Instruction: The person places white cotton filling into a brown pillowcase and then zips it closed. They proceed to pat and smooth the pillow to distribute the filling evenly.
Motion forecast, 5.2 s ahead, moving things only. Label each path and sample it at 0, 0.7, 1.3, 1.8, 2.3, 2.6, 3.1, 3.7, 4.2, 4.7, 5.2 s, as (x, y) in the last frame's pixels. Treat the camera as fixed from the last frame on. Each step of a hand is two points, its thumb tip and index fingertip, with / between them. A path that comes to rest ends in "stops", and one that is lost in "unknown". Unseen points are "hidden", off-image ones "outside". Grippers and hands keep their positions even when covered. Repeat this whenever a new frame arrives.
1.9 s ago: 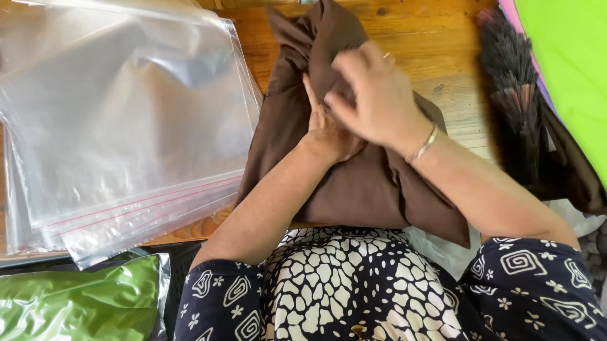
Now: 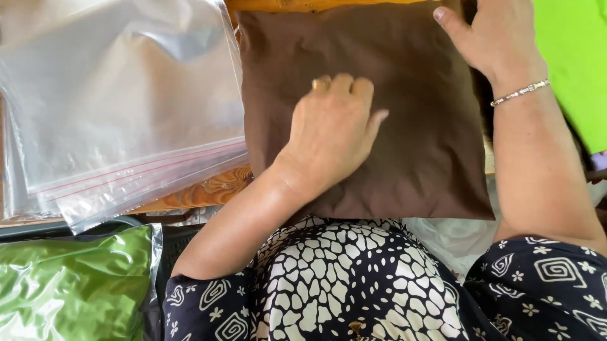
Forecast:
brown pillow: (362, 112) (355, 112) (352, 113) (348, 112) (358, 98) (357, 90) (357, 92) (353, 102) (355, 102) (359, 99) (399, 96)
left hand: (384, 114)/(358, 107) (378, 107)/(359, 71) (354, 87)/(342, 67) (337, 59)/(299, 12) (289, 46)/(295, 35) (353, 43)/(326, 15) (367, 100)/(360, 59) (376, 105)/(363, 65) (376, 96)/(361, 61) (362, 64)/(330, 22) (328, 43)/(313, 53)
right hand: (439, 14)/outside (399, 30)/(394, 28) (389, 49)/(400, 43) (350, 56)/(388, 20) (404, 34)/(412, 9) (461, 22)/outside (385, 120)/(381, 104) (363, 3)/outside (401, 23)/(410, 21) (463, 38)/(494, 13) (493, 100)/(490, 79)

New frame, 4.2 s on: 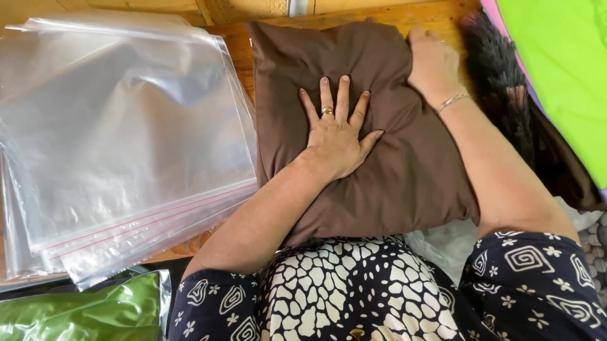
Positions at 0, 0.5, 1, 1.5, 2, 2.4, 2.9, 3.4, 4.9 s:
brown pillow: (358, 131) (365, 132) (407, 134) (377, 152) (375, 141) (374, 134) (368, 139) (355, 132) (351, 139)
left hand: (383, 131)/(365, 93) (369, 102)/(334, 59) (335, 85)/(319, 95) (381, 158)/(354, 138) (379, 178)/(373, 134) (375, 173)/(371, 129) (377, 107)/(366, 65) (358, 87)/(336, 45) (386, 103)/(368, 109)
right hand: (403, 50)/(412, 47) (469, 71)/(500, 46) (501, 136)/(498, 116) (418, 141)/(438, 93) (399, 166)/(413, 125) (414, 153)/(426, 114) (430, 100)/(439, 70) (395, 71)/(434, 34) (393, 77)/(404, 54)

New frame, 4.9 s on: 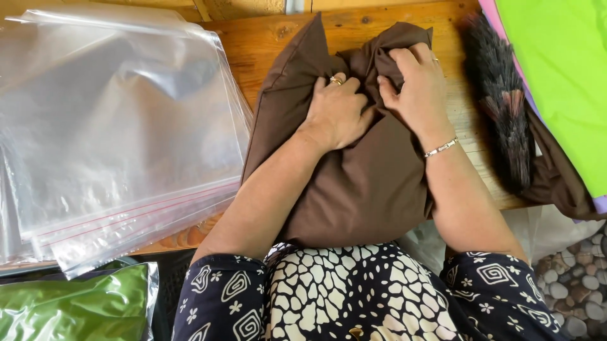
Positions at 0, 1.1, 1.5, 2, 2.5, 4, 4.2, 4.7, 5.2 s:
brown pillow: (341, 137) (341, 129) (332, 131) (338, 137) (343, 128) (353, 126) (352, 126) (353, 137) (363, 136)
left hand: (377, 102)/(359, 107) (339, 81)/(330, 48) (312, 73)/(306, 35) (322, 80)/(340, 50) (357, 85)/(356, 59) (377, 101)/(374, 74) (366, 98)/(380, 54) (377, 115)/(369, 103) (384, 86)/(379, 67)
right hand: (385, 75)/(396, 51) (354, 90)/(364, 78) (349, 90)/(347, 67) (363, 113)/(374, 107) (381, 113)/(382, 108) (401, 98)/(413, 78) (386, 104)/(400, 97) (410, 94)/(405, 73) (413, 89)/(419, 62)

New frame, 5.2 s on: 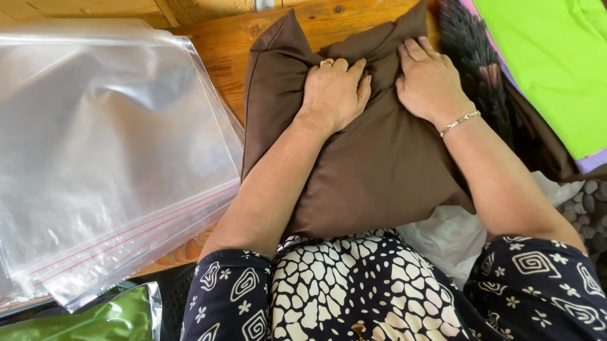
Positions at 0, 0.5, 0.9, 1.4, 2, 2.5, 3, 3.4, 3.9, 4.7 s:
brown pillow: (351, 131) (348, 131) (344, 130) (342, 122) (402, 115) (353, 130) (340, 133) (342, 129) (342, 137) (343, 129)
left hand: (367, 79)/(360, 60) (368, 86)/(351, 83) (364, 82)/(352, 57) (369, 78)/(326, 23) (316, 53)/(310, 50) (390, 64)/(363, 37) (368, 78)/(370, 43) (365, 81)/(363, 54) (371, 88)/(362, 103) (370, 67)/(352, 31)
right hand: (395, 79)/(399, 53) (402, 70)/(401, 36) (374, 75)/(355, 52) (399, 147)/(445, 81) (528, 77)/(511, 54) (398, 73)/(404, 51) (374, 73)/(389, 38) (384, 96)/(395, 94) (396, 85)/(397, 85) (381, 72)/(375, 75)

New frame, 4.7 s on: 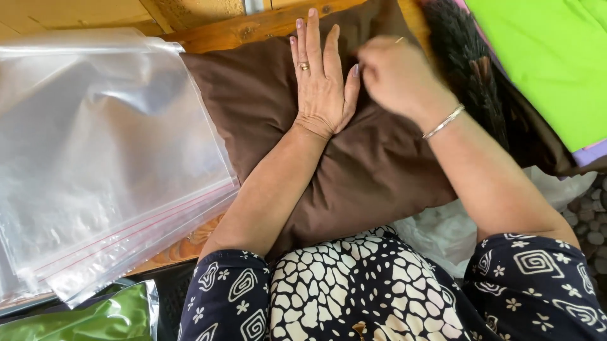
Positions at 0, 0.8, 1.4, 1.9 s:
left hand: (355, 66)/(337, 30) (354, 68)/(326, 26) (341, 68)/(320, 26) (359, 72)/(337, 37)
right hand: (369, 71)/(364, 74) (346, 77)/(342, 44) (326, 84)/(322, 68) (372, 71)/(387, 40)

